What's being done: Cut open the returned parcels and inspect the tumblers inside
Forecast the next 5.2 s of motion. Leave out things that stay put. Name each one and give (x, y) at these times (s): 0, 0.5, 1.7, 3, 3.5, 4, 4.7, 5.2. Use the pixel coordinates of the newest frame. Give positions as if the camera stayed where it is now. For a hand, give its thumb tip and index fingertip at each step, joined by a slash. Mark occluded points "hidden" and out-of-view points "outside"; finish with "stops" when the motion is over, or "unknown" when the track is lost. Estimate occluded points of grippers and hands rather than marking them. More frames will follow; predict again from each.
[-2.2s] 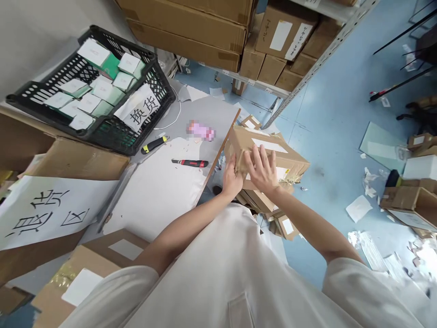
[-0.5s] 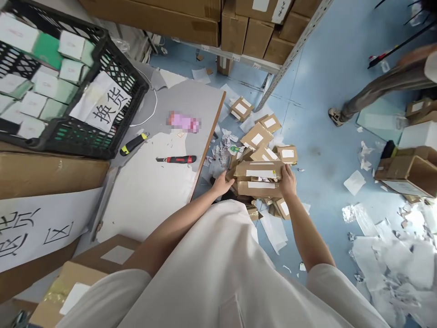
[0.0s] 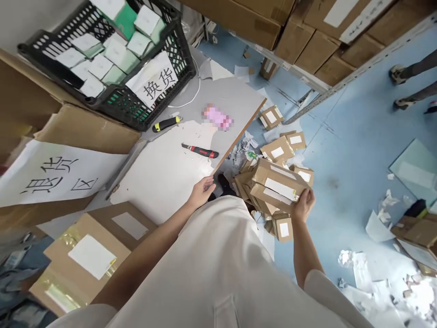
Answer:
opened cardboard box with white labels: (277, 187) (258, 173) hidden (193, 268) stops
oblong cardboard parcel with yellow tape: (102, 244) (102, 244) (72, 274) (150, 180) (135, 190) (135, 186) (129, 190) (129, 195)
left hand: (216, 185)/(214, 179) (178, 189)/(173, 183) (96, 288)/(109, 272) (157, 208)/(144, 196) (117, 205)/(126, 200) (122, 210)/(131, 202) (140, 219)/(144, 214) (112, 206)/(126, 217)
right hand: (297, 200)/(304, 188) (265, 166)/(273, 151) (83, 228)/(79, 208) (195, 177)/(193, 162) (175, 161)/(177, 159) (177, 159)/(179, 157) (179, 174)/(179, 165) (160, 158)/(170, 159)

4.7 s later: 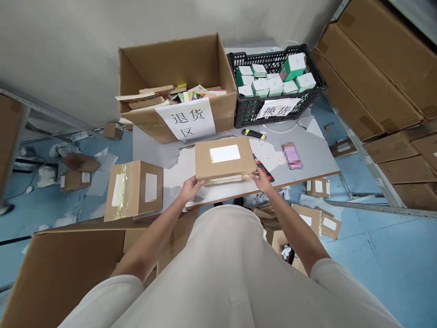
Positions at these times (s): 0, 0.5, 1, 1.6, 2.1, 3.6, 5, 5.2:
oblong cardboard parcel with yellow tape: (225, 159) (226, 163) (227, 163) (225, 165) (225, 164) (225, 164) (227, 170) (225, 167)
red and black utility knife: (264, 169) (264, 169) (264, 169) (264, 169) (264, 169) (239, 133) hidden (183, 160)
left hand: (205, 182)/(204, 180) (200, 159)/(198, 173) (205, 189)/(203, 177) (199, 161)/(199, 172) (203, 190)/(200, 178) (214, 184)/(214, 172) stops
right hand: (250, 174)/(250, 168) (251, 155)/(249, 160) (252, 178)/(251, 165) (246, 154)/(247, 163) (252, 180)/(253, 166) (253, 146)/(255, 131) (199, 170)/(199, 167) (211, 163)/(204, 164)

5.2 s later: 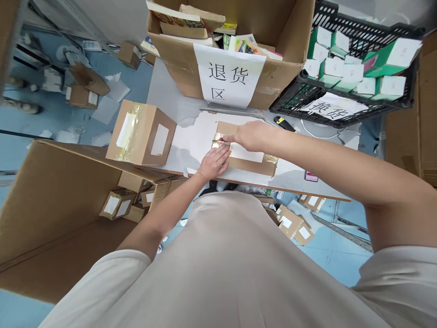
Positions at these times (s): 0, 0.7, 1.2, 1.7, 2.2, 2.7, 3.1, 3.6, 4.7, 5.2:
oblong cardboard parcel with yellow tape: (246, 152) (247, 152) (247, 149) (249, 150) (248, 148) (248, 146) (250, 147) (245, 141) (248, 140) (244, 138)
red and black utility knife: (227, 138) (254, 150) (320, 170) (294, 172) (293, 174) (289, 175) (299, 191) (285, 139) (288, 156) (285, 167)
left hand: (227, 163)/(232, 153) (231, 168)/(229, 153) (233, 168)/(232, 153) (254, 176)/(252, 143) unknown
right hand: (237, 144)/(227, 142) (263, 151)/(246, 145) (317, 181)/(313, 165) (292, 180)/(293, 165) (291, 185)/(291, 169) (287, 189)/(288, 173) (292, 197)/(298, 186) (279, 144)/(280, 142) (283, 158)/(282, 157) (281, 171)/(289, 161)

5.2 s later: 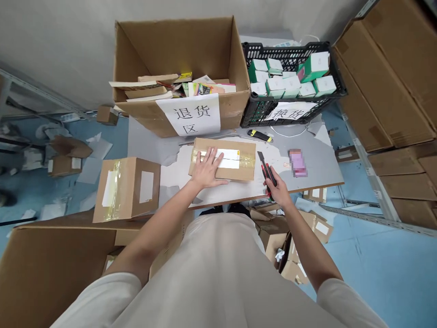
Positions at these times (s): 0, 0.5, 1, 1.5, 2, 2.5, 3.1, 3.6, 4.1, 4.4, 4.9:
red and black utility knife: (268, 174) (268, 175) (270, 179) (268, 192) (265, 171) (267, 182) stops
left hand: (225, 178)/(222, 152) (229, 182)/(222, 155) (231, 180)/(222, 153) (231, 181)/(222, 154) (223, 185)/(221, 169) (223, 194)/(220, 173) (202, 184)/(201, 150) (193, 165)/(201, 159) (213, 173)/(210, 165) (211, 176)/(191, 152) (207, 174)/(190, 151)
right hand: (265, 179)/(271, 166) (267, 184)/(268, 168) (267, 184)/(264, 170) (267, 199)/(267, 182) (266, 182)/(269, 173) (218, 154)/(214, 145) (229, 174)/(226, 157) (238, 177)/(231, 174) (242, 167)/(243, 169) (249, 166)/(252, 153) (213, 159)/(207, 158)

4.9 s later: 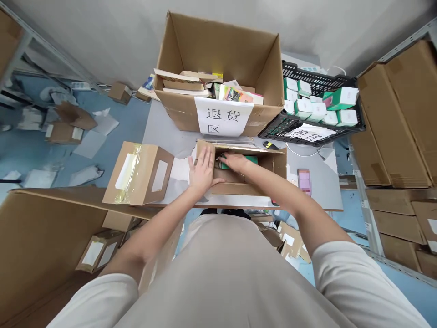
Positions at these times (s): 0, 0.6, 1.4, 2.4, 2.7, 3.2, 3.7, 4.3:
oblong cardboard parcel with yellow tape: (240, 169) (241, 168) (232, 157) (237, 150) stops
green and white tumbler box: (242, 162) (243, 161) (252, 161) (276, 206) (278, 203) (279, 206) (280, 210) (256, 203)
left hand: (226, 177)/(215, 151) (228, 185)/(214, 155) (228, 170)/(211, 142) (262, 200)/(263, 183) (259, 196)/(263, 183) (262, 207)/(265, 185) (241, 198)/(240, 187) (247, 205)/(238, 184)
right hand: (230, 163)/(223, 161) (226, 167)/(222, 166) (258, 160)/(263, 150) (253, 206)/(257, 187) (257, 208)/(268, 187) (260, 205)/(262, 189) (280, 211)/(282, 189) (245, 204)/(243, 185)

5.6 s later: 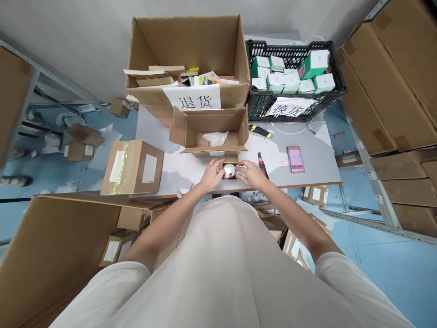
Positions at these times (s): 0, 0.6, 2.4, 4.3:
green and white tumbler box: (230, 170) (226, 172) (222, 178) (244, 173)
pink tumbler with steel lid: (229, 170) (227, 171) (236, 169) (232, 125)
left hand: (222, 170)/(224, 158) (231, 181)/(227, 162) (225, 191)/(224, 171) (215, 157)/(227, 151)
right hand: (237, 176)/(233, 171) (231, 173)/(225, 166) (244, 175)/(240, 159) (247, 99)/(245, 85)

